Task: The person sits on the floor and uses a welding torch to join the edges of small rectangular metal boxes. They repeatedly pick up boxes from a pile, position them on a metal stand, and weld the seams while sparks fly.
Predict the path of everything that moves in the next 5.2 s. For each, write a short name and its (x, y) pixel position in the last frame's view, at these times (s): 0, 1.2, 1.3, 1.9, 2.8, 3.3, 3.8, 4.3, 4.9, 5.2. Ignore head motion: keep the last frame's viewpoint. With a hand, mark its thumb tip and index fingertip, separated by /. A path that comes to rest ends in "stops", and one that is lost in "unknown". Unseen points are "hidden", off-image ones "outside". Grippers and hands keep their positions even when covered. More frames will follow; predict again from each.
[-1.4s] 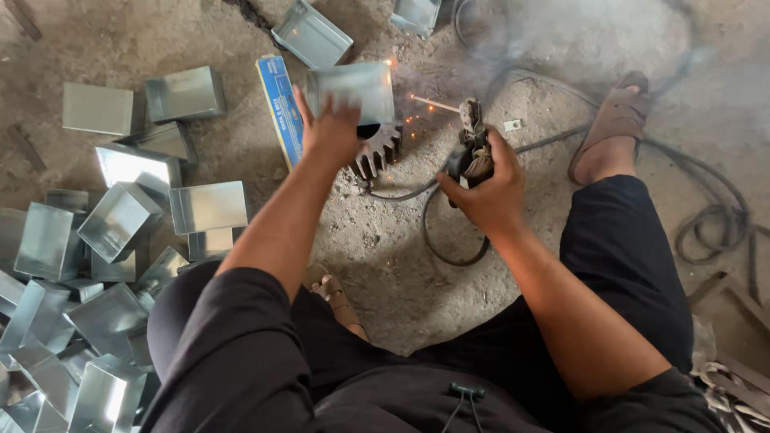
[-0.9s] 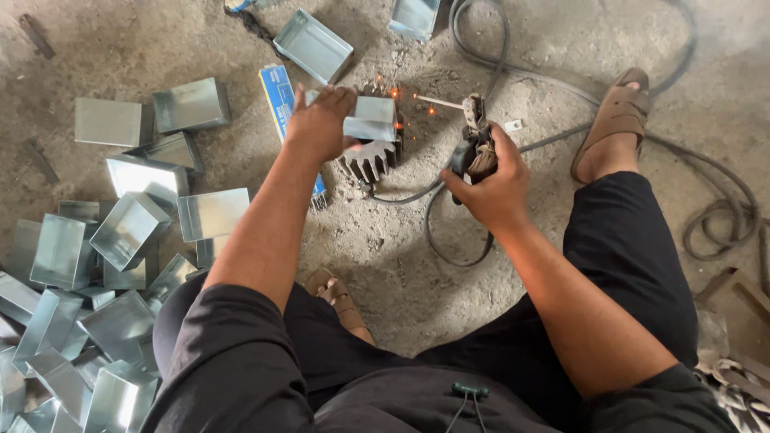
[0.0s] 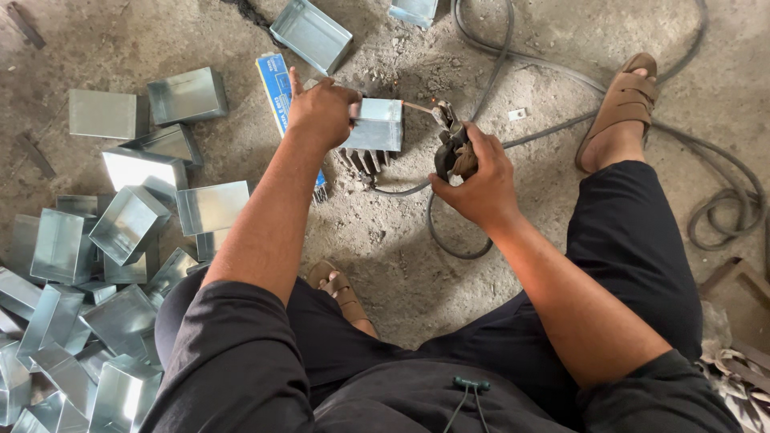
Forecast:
welding torch (electrode holder with cable): (452, 144) (479, 124) (482, 125) (486, 124) (463, 143) (449, 148) (448, 150) (452, 148) (475, 129) (476, 129)
small rectangular metal box: (371, 124) (373, 120) (373, 121) (356, 113) (364, 115) (365, 114) (366, 114) (359, 113) (352, 112) (366, 123)
left hand: (345, 126)/(360, 107) (336, 120)/(355, 104) (338, 121)/(355, 103) (316, 109)/(288, 95) (340, 122)/(348, 99) (339, 120)/(345, 111) (337, 120)/(343, 110) (330, 120)/(330, 105) (346, 140)/(353, 135) (358, 114)/(350, 101)
right hand: (433, 177)/(466, 123) (448, 155)/(490, 106) (448, 156)/(493, 105) (454, 157)/(499, 106) (437, 177)/(471, 124) (427, 180)/(458, 125) (428, 180)/(459, 126) (437, 181)/(463, 123) (444, 162)/(485, 111) (444, 161)/(486, 110)

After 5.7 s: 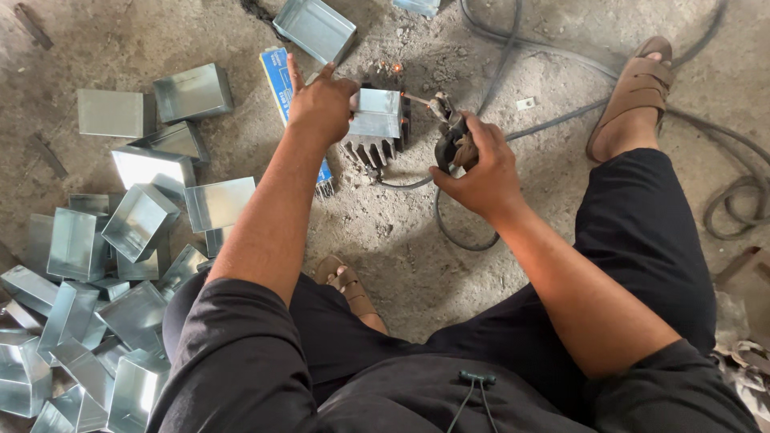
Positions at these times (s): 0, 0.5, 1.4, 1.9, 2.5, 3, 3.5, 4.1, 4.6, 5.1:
welding torch (electrode holder with cable): (454, 137) (452, 136) (467, 122) (457, 130) (463, 134) (459, 124) (448, 129) (484, 106) (517, 103) (519, 113)
small rectangular metal box: (372, 114) (374, 113) (370, 113) (373, 109) (371, 109) (369, 110) (369, 109) (368, 112) (375, 149) hidden
left hand: (345, 117)/(355, 92) (347, 116)/(352, 99) (352, 120)/(346, 51) (352, 118)/(347, 55) (341, 105)/(337, 41) (350, 117)/(343, 51) (349, 119)/(343, 54) (352, 122)/(349, 55) (345, 135)/(361, 118) unknown
right hand: (435, 170)/(464, 113) (432, 170)/(464, 112) (440, 155)/(481, 102) (436, 163)/(465, 106) (446, 170)/(456, 137) (436, 155)/(473, 101) (431, 163)/(459, 105) (446, 137)/(496, 85) (475, 131)/(523, 84) (488, 127)/(535, 79)

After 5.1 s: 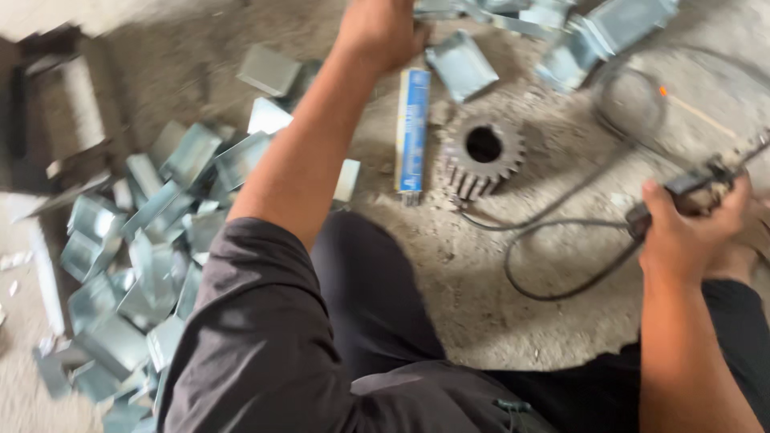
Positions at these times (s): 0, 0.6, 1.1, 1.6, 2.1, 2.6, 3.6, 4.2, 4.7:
welding torch (electrode holder with cable): (688, 192) (640, 168) (740, 150) (601, 134) (545, 154) (542, 148) (539, 152) (562, 141) (569, 142)
small rectangular metal box: hidden (342, 206) (365, 207) (396, 116) (466, 122) (467, 117) (476, 109) (476, 108) (457, 106)
right hand: (648, 191)/(722, 169) (602, 184)/(641, 168) (709, 147)/(725, 146) (573, 129)/(602, 126) (516, 163)/(543, 152) (516, 154)/(543, 143) (514, 163)/(542, 140) (529, 145)/(562, 131) (535, 147)/(566, 139)

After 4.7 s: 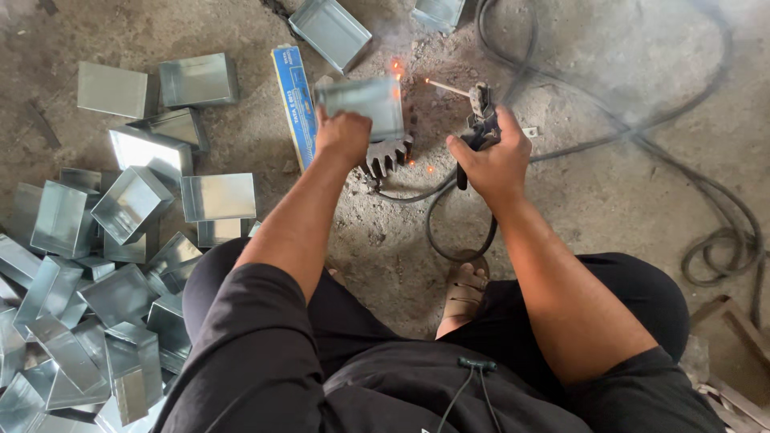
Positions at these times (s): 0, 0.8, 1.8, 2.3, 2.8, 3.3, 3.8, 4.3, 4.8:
welding torch (electrode holder with cable): (480, 123) (466, 132) (476, 127) (465, 131) (464, 130) (488, 115) (489, 116) (487, 119) (478, 129)
small rectangular metal box: (360, 109) (388, 120) (389, 123) (388, 120) (388, 119) (385, 119) (374, 116) (355, 113) (394, 118)
left hand: (355, 143)/(364, 132) (364, 119)/(373, 97) (362, 123)/(371, 107) (360, 121)/(368, 97) (365, 118)/(373, 95) (358, 117)/(366, 101) (337, 137)/(346, 121) (335, 113)/(328, 107) (371, 129)/(373, 100)
right hand: (451, 137)/(477, 120) (448, 150)/(467, 120) (454, 143)/(475, 117) (444, 149)/(462, 128) (444, 151)/(462, 123) (459, 128)/(488, 113) (460, 128)/(487, 114) (461, 128)/(487, 112) (454, 140)/(481, 126)

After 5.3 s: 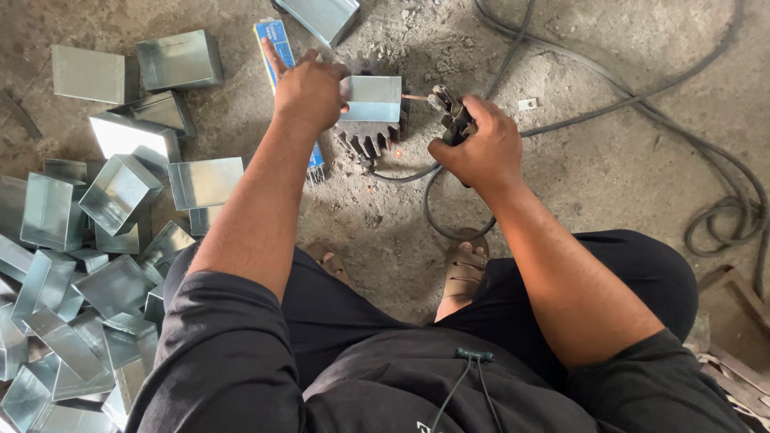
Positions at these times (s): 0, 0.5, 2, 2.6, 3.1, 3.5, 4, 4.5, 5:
welding torch (electrode holder with cable): (452, 119) (455, 121) (453, 110) (445, 114) (443, 117) (445, 121) (489, 82) (495, 94) (488, 100)
left hand: (343, 109)/(346, 81) (344, 110)/(347, 88) (341, 104)/(345, 59) (332, 88)/(345, 78) (333, 87)/(342, 91) (340, 97)/(350, 89) (341, 118)/(351, 92) outside (224, 217)/(209, 212)
right hand: (440, 139)/(458, 121) (436, 143)/(451, 114) (430, 135)/(462, 92) (424, 141)/(453, 91) (424, 143)/(446, 96) (426, 144)/(452, 95) (463, 87)/(483, 83) (471, 87)/(489, 86) (493, 68)/(485, 84)

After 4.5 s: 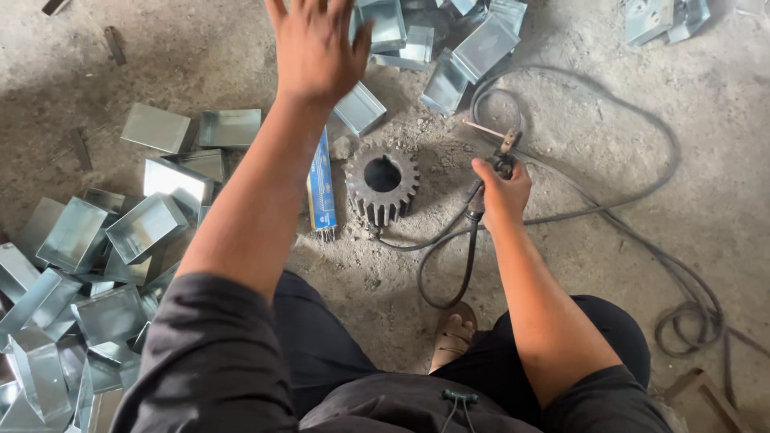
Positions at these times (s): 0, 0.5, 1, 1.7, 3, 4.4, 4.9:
welding torch (electrode holder with cable): (498, 168) (491, 172) (483, 172) (469, 166) (450, 175) (422, 186) (497, 176)
small rectangular metal box: hidden hidden (172, 300) (191, 251) (362, 158) (336, 128) (376, 152)
left hand: (353, 50)/(343, 3) (235, 245)/(221, 239) (222, 286)/(218, 288) (228, 243)/(220, 250) (334, 155)/(330, 135) (305, 122)/(312, 100) (348, 142)/(361, 126)
right hand: (478, 160)/(493, 161) (498, 147)/(490, 158) (487, 147)/(477, 158) (463, 148)/(468, 161) (430, 203)/(456, 167) (412, 210)/(433, 169) (484, 181)/(495, 156)

